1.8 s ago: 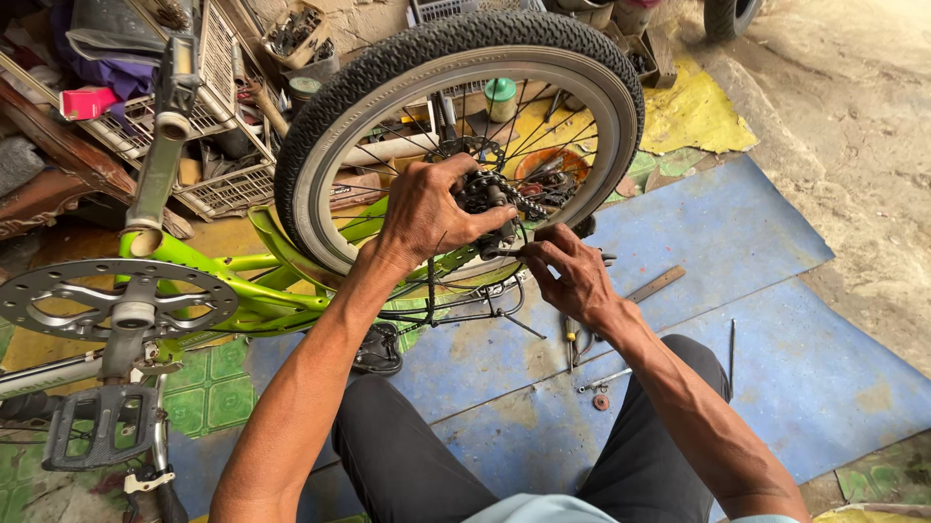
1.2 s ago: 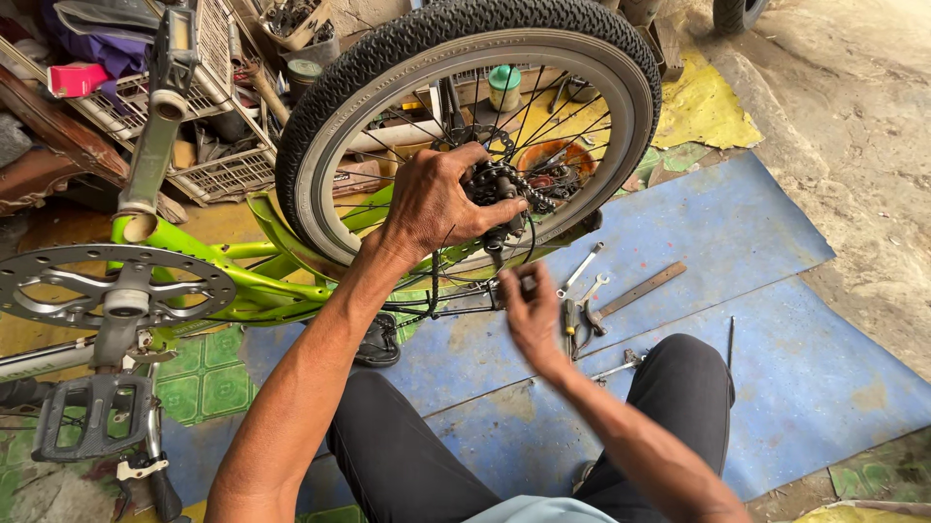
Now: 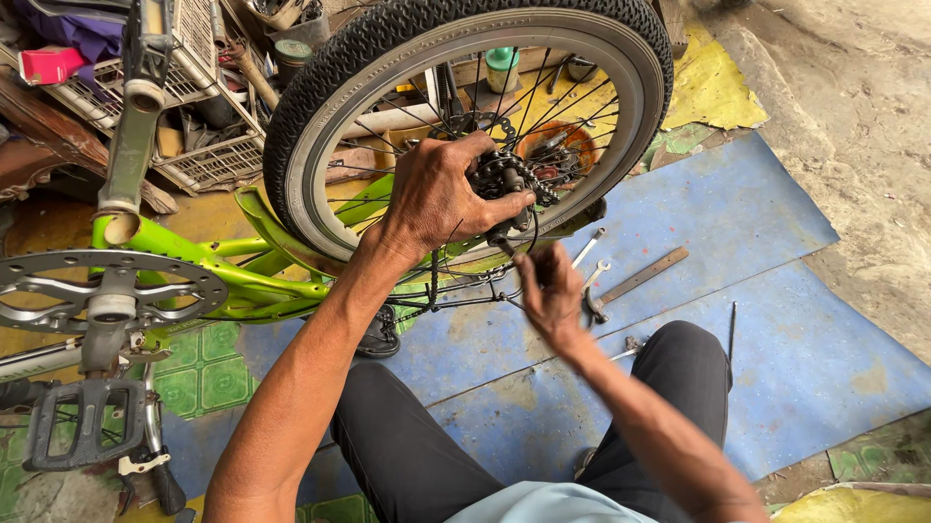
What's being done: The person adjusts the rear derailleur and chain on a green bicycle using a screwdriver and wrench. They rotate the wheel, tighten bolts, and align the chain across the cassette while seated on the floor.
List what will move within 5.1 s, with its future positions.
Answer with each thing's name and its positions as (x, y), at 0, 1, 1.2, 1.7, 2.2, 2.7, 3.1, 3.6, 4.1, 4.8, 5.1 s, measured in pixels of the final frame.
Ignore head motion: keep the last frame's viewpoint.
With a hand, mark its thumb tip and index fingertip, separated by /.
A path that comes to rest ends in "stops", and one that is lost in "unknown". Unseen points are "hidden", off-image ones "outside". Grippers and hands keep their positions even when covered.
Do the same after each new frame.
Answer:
dark combination wrench: (524, 270) (582, 223) (586, 218) (505, 273) (556, 254) (556, 253) (506, 288) (577, 234) (507, 277) (585, 221) (526, 264)
right hand: (518, 250)/(534, 262) (538, 236)/(553, 232) (535, 237)/(545, 231) (506, 260)/(514, 277) (539, 249)/(558, 253) (534, 244)/(551, 248) (508, 277)/(518, 290) (540, 241)/(556, 239) (507, 270)/(516, 282) (538, 234)/(561, 234) (520, 252)/(530, 266)

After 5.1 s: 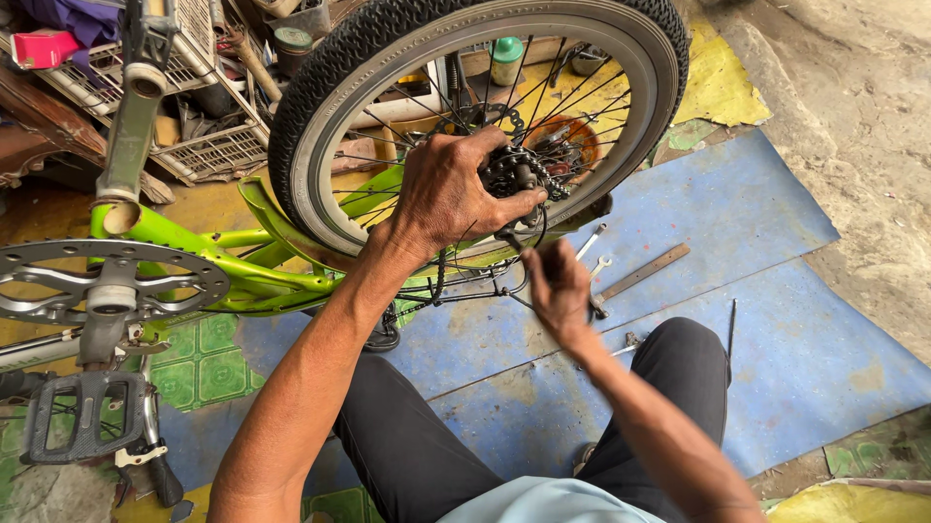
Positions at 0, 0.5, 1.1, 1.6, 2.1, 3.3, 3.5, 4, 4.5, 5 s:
dark combination wrench: (529, 259) (548, 259) (565, 248) (524, 270) (570, 238) (567, 243) (514, 268) (556, 249) (549, 245) (541, 260)
right hand: (524, 247)/(534, 260) (535, 251)/(556, 260) (537, 235)/(559, 243) (521, 262)/(533, 271) (542, 232)/(559, 235) (547, 233)/(560, 232) (510, 256)/(516, 270) (544, 242)/(562, 244) (536, 239)/(549, 246) (533, 253)/(549, 262)

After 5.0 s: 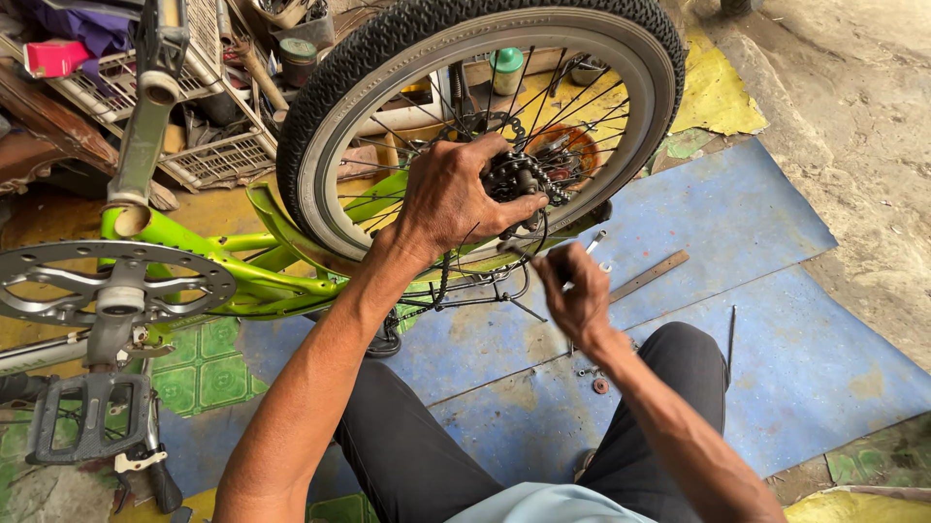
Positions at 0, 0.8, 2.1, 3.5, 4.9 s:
dark combination wrench: (541, 266) (515, 271) (522, 280) (568, 246) (522, 316)
left hand: (539, 202)/(508, 161) (539, 200)/(508, 162) (540, 200)/(509, 158) (542, 200)/(512, 161) (491, 219)/(462, 163)
right hand: (533, 259)/(550, 267) (516, 267)/(524, 278) (515, 271)/(526, 279) (544, 242)/(564, 247) (510, 304)/(526, 311)

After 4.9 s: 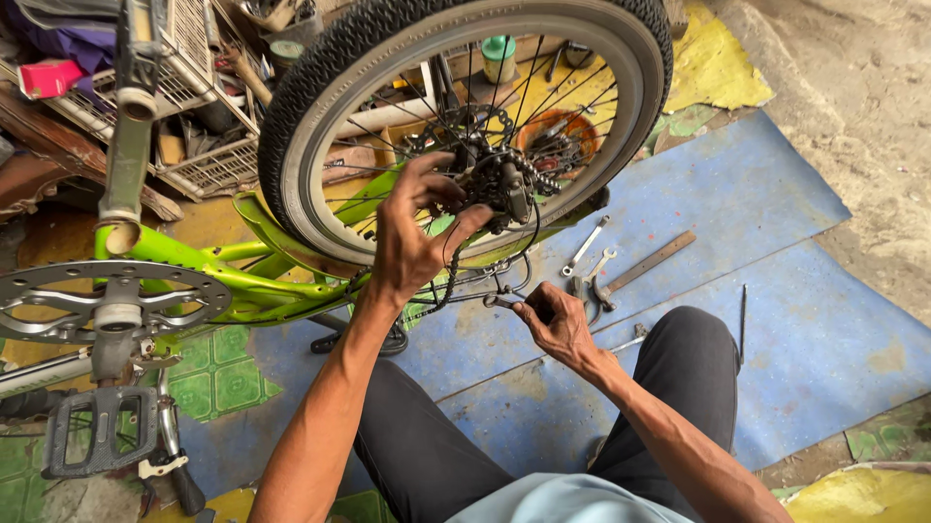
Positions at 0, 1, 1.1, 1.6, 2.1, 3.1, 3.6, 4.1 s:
dark combination wrench: (524, 308) (514, 397) stops
thin black rack support rod: (532, 299) (532, 299) (532, 299) (532, 299) (532, 299) (530, 297) (537, 294) (565, 285)
left hand: (485, 213)/(452, 158) (460, 264)/(440, 254) (460, 266)/(438, 253) (455, 258)/(428, 254) (464, 259)/(441, 255) (461, 251)/(458, 225) (503, 243)/(464, 222) (515, 231)/(474, 226)
right hand: (513, 296)/(529, 302) (554, 362)/(558, 361) (573, 350)/(573, 350) (585, 307)/(585, 311) (540, 304)/(535, 289) (529, 307)/(530, 299) (542, 300)/(553, 293) (586, 286)/(603, 279)

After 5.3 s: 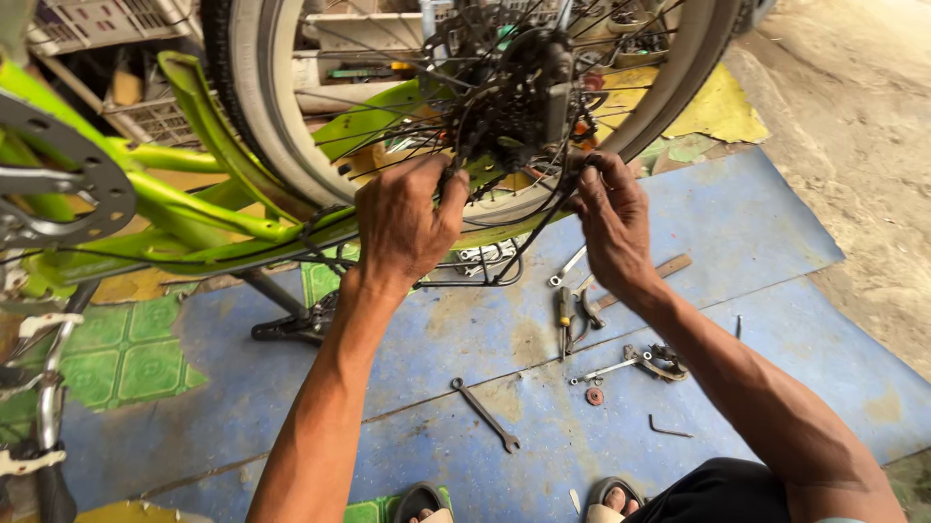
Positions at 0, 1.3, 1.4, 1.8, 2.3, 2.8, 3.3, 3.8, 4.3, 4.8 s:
bicycle chain: (470, 142) (485, 172) stops
thin black rack support rod: (534, 234) (517, 221) (516, 221) (510, 225) (504, 239) (502, 239) (503, 242) (512, 237) (526, 228) (525, 226)
left hand: (458, 169)/(452, 184) (509, 181)/(466, 183) (508, 180)/(466, 183) (508, 177)/(471, 179) (525, 200)/(467, 188) (532, 196)/(470, 177) (530, 198)/(474, 173) (513, 192)/(472, 178) (510, 187)/(469, 178) (520, 189)/(476, 171)
right hand: (588, 168)/(573, 162) (551, 203)/(544, 182) (550, 199)/(542, 187) (549, 218)/(539, 195) (520, 221)/(521, 201) (519, 212)/(519, 197) (507, 229)/(512, 206) (529, 215)/(528, 199) (546, 216)/(541, 180) (559, 214)/(564, 174)

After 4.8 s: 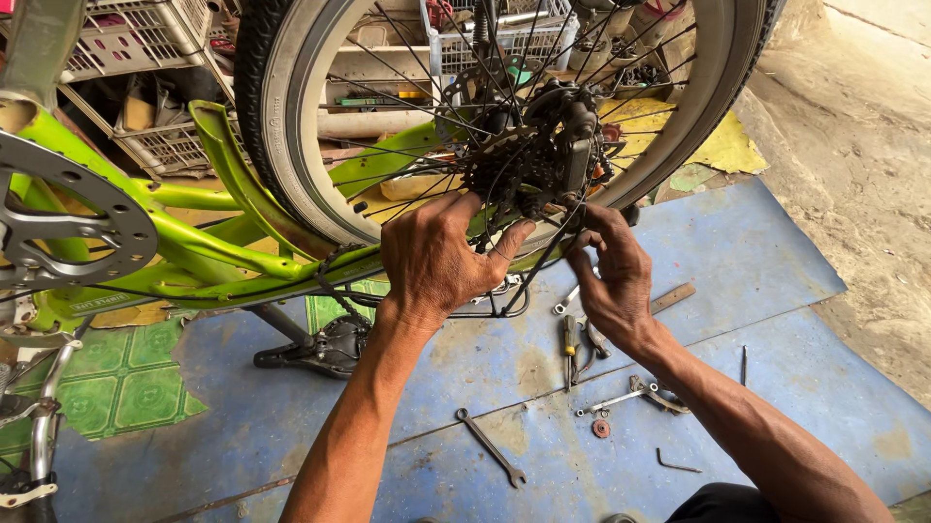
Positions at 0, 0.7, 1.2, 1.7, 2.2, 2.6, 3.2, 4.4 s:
bicycle chain: (495, 203) (496, 203) (496, 208) (468, 187) (440, 98) (443, 88) (492, 156) (494, 165)
rear derailleur: (577, 157) (577, 157) (577, 157) (577, 157) (577, 157) (577, 157) (549, 153) (533, 159)
left hand: (533, 227)/(489, 207) (536, 232)/(484, 213) (521, 226)/(485, 215) (470, 195)/(451, 201) (410, 116)/(406, 116) (412, 99)/(409, 109) (540, 179)/(521, 170) (546, 179)/(525, 157)
right hand: (568, 248)/(574, 209) (580, 213)/(581, 215) (585, 195)/(588, 189) (569, 224)/(541, 203) (556, 214)/(528, 183) (553, 216)/(522, 207) (548, 224)/(524, 220) (551, 225)/(533, 204)

